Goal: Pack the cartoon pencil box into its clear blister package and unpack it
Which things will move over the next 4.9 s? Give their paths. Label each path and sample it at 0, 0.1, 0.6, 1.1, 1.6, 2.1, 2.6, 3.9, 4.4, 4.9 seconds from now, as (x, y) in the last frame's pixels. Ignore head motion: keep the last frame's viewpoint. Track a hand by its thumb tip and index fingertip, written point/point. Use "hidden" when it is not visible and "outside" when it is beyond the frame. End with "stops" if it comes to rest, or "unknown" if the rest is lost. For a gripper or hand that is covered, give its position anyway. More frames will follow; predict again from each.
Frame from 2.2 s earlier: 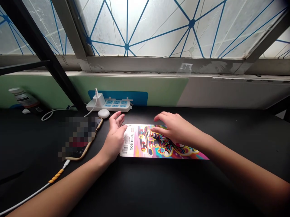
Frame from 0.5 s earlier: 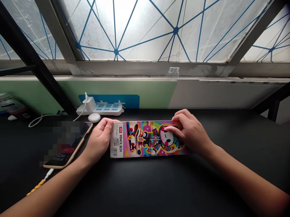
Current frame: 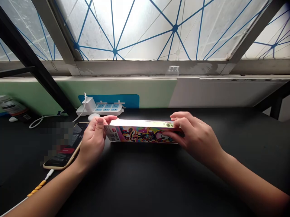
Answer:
colorful cartoon backing card: (145, 134) (145, 136) (143, 155) (145, 155) (146, 137) (146, 131) (145, 127) (156, 136) (169, 136) (172, 137)
clear plastic blister tray: (144, 124) (145, 126) (142, 141) (145, 141) (146, 137) (146, 134) (144, 133) hidden (126, 139) (124, 138)
green cartoon pencil box: (143, 123) (143, 126) (141, 138) (144, 140) (145, 137) (145, 136) (144, 133) hidden (126, 139) (123, 137)
left hand: (104, 117)/(111, 122) (105, 118)/(109, 129) (122, 130)/(124, 131) (131, 154)/(135, 134) (128, 148)/(138, 131) (128, 137)/(120, 112) (126, 138)/(121, 118) (123, 130)/(121, 125) (125, 129)/(123, 124) (114, 128)/(115, 121)
right hand: (167, 131)/(175, 131) (168, 134)/(176, 134) (169, 148)/(168, 150) (164, 150)/(169, 149) (162, 149)/(161, 124) (161, 143)/(165, 122) (163, 137)/(164, 127) (154, 156)/(148, 137) (164, 166)/(155, 136) (155, 158)/(152, 136)

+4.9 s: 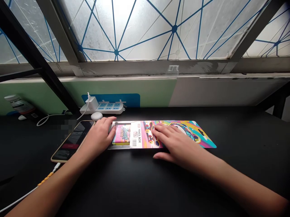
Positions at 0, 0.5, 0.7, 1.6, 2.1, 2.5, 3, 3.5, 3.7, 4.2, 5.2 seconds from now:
colorful cartoon backing card: (170, 134) (169, 135) (176, 135) (186, 135) (188, 132) (197, 129) (161, 157) (148, 150) (149, 150) (150, 148) (147, 148)
clear plastic blister tray: (125, 136) (115, 128) (129, 135) (142, 131) (132, 129) (131, 125) (137, 123) (140, 124) (141, 123) (143, 124) (143, 124)
green cartoon pencil box: (123, 134) (118, 127) (132, 139) (140, 131) (132, 129) (132, 124) (137, 122) (140, 123) (141, 123) (142, 124) (143, 125)
left hand: (115, 126)/(116, 119) (139, 151)/(138, 127) (137, 148)/(136, 128) (144, 141)/(140, 123) (132, 135)/(131, 119) (133, 130)/(130, 117) (129, 127)/(129, 117) (130, 127)/(132, 118) (134, 135)/(133, 118) (133, 135)/(134, 119) (134, 131)/(133, 119)
right hand: (154, 154)/(151, 133) (146, 156)/(139, 135) (154, 155)/(144, 136) (156, 148)/(147, 129) (166, 134)/(151, 127) (177, 128)/(156, 121) (121, 192)/(121, 161) (112, 171)/(110, 150) (115, 168)/(112, 153) (116, 167)/(118, 158) (152, 124)/(154, 119)

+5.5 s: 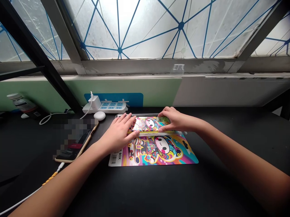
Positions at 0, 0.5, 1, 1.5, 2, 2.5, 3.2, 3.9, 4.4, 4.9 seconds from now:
clear plastic blister tray: (150, 125) (144, 122) stops
green cartoon pencil box: (146, 125) (145, 124) (139, 121) (148, 161) (154, 157) (156, 156) (152, 150) stops
left hand: (138, 131)/(135, 117) (133, 126)/(129, 108) (129, 127)/(130, 115) (118, 165)/(136, 162) (123, 166)/(120, 135) (124, 169)/(118, 132) (123, 155)/(124, 141) (124, 155)/(118, 144) (125, 161)/(118, 133) (125, 161)/(116, 129)
right hand: (158, 132)/(157, 120) (159, 132)/(160, 117) (160, 124)/(152, 117) (184, 173)/(168, 164) (182, 177)/(176, 150) (186, 137)/(184, 142) (183, 155)/(180, 145) (181, 145)/(183, 142) (149, 142)/(152, 140) (149, 137)/(150, 139)

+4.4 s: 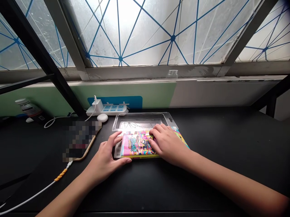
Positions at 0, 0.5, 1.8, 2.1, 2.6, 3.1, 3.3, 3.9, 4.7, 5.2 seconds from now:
colorful cartoon backing card: (149, 134) (149, 134) (149, 134) (149, 134) (149, 134) (149, 134) (149, 134) (155, 149) (192, 138) (193, 140)
clear plastic blister tray: (144, 122) (144, 122) (144, 122) (144, 122) (144, 122) (144, 122) (145, 119) (138, 118) (140, 130) (144, 135)
green cartoon pencil box: (152, 145) (152, 145) (154, 148) (154, 146) (143, 112) (144, 121) (143, 120) (136, 119) (136, 131) (139, 137)
left hand: (128, 157)/(121, 132) (129, 156)/(120, 129) (113, 143)/(123, 135) (129, 159)/(122, 132) (131, 119)/(124, 107) (132, 127)/(127, 116) (134, 130)/(134, 117) (131, 127)/(128, 117) (140, 136)/(137, 134) (141, 139)/(142, 135)
right hand: (150, 139)/(152, 137) (149, 135)/(150, 137) (183, 153)/(178, 133) (181, 159)/(178, 134) (161, 118)/(161, 106) (161, 123)/(158, 118) (156, 142)/(151, 137) (150, 150)/(149, 141) (179, 125)/(186, 129) (173, 129)/(177, 131)

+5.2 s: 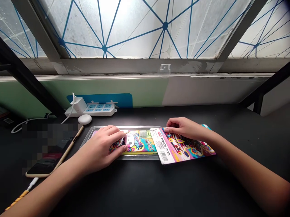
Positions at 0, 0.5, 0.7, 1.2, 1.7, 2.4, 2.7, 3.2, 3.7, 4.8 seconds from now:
colorful cartoon backing card: (185, 143) (191, 137) (188, 139) (179, 151) (189, 146) (146, 147) (144, 146) (153, 148) (153, 149) (137, 156)
clear plastic blister tray: (126, 143) (126, 144) (126, 144) (128, 150) (142, 150) hidden hidden hidden hidden (133, 143)
green cartoon pencil box: (124, 142) (125, 143) (125, 142) (127, 149) (139, 149) hidden hidden hidden hidden (133, 140)
left hand: (126, 145)/(128, 140) (124, 146)/(130, 139) (124, 145)/(130, 137) (129, 149)/(134, 135) (108, 124)/(118, 119) (93, 122)/(114, 117) (107, 128)/(111, 117) (119, 134)/(118, 121) (119, 136)/(122, 124) (107, 130)/(114, 129)
right hand: (164, 130)/(168, 132) (169, 126)/(175, 129) (166, 126)/(173, 128) (155, 132)/(160, 137) (165, 131)/(167, 130) (118, 133)/(126, 127) (129, 136)/(133, 127) (157, 132)/(159, 133) (158, 132)/(161, 133) (153, 150)/(152, 155)

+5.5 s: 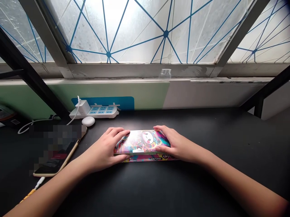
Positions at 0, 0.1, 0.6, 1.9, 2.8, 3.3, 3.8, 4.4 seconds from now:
colorful cartoon backing card: (146, 157) (145, 158) (143, 125) (147, 138) (144, 138) (165, 142) (165, 141) (164, 139)
clear plastic blister tray: (143, 144) (143, 144) (145, 139) hidden hidden hidden hidden (111, 135)
green cartoon pencil box: (142, 142) (142, 142) (146, 140) hidden hidden hidden hidden (114, 134)
left hand: (127, 155)/(132, 133) (127, 154)/(133, 134) (128, 147)/(137, 135) (124, 151)/(129, 141) (110, 130)/(111, 117) (125, 137)/(126, 126) (127, 137)/(125, 126) (109, 128)/(107, 126)
right hand: (155, 149)/(154, 129) (156, 154)/(153, 130) (157, 137)/(162, 128) (156, 146)/(149, 141) (152, 153)/(144, 142) (148, 162)/(139, 143) (144, 162)/(136, 142) (152, 152)/(144, 135)

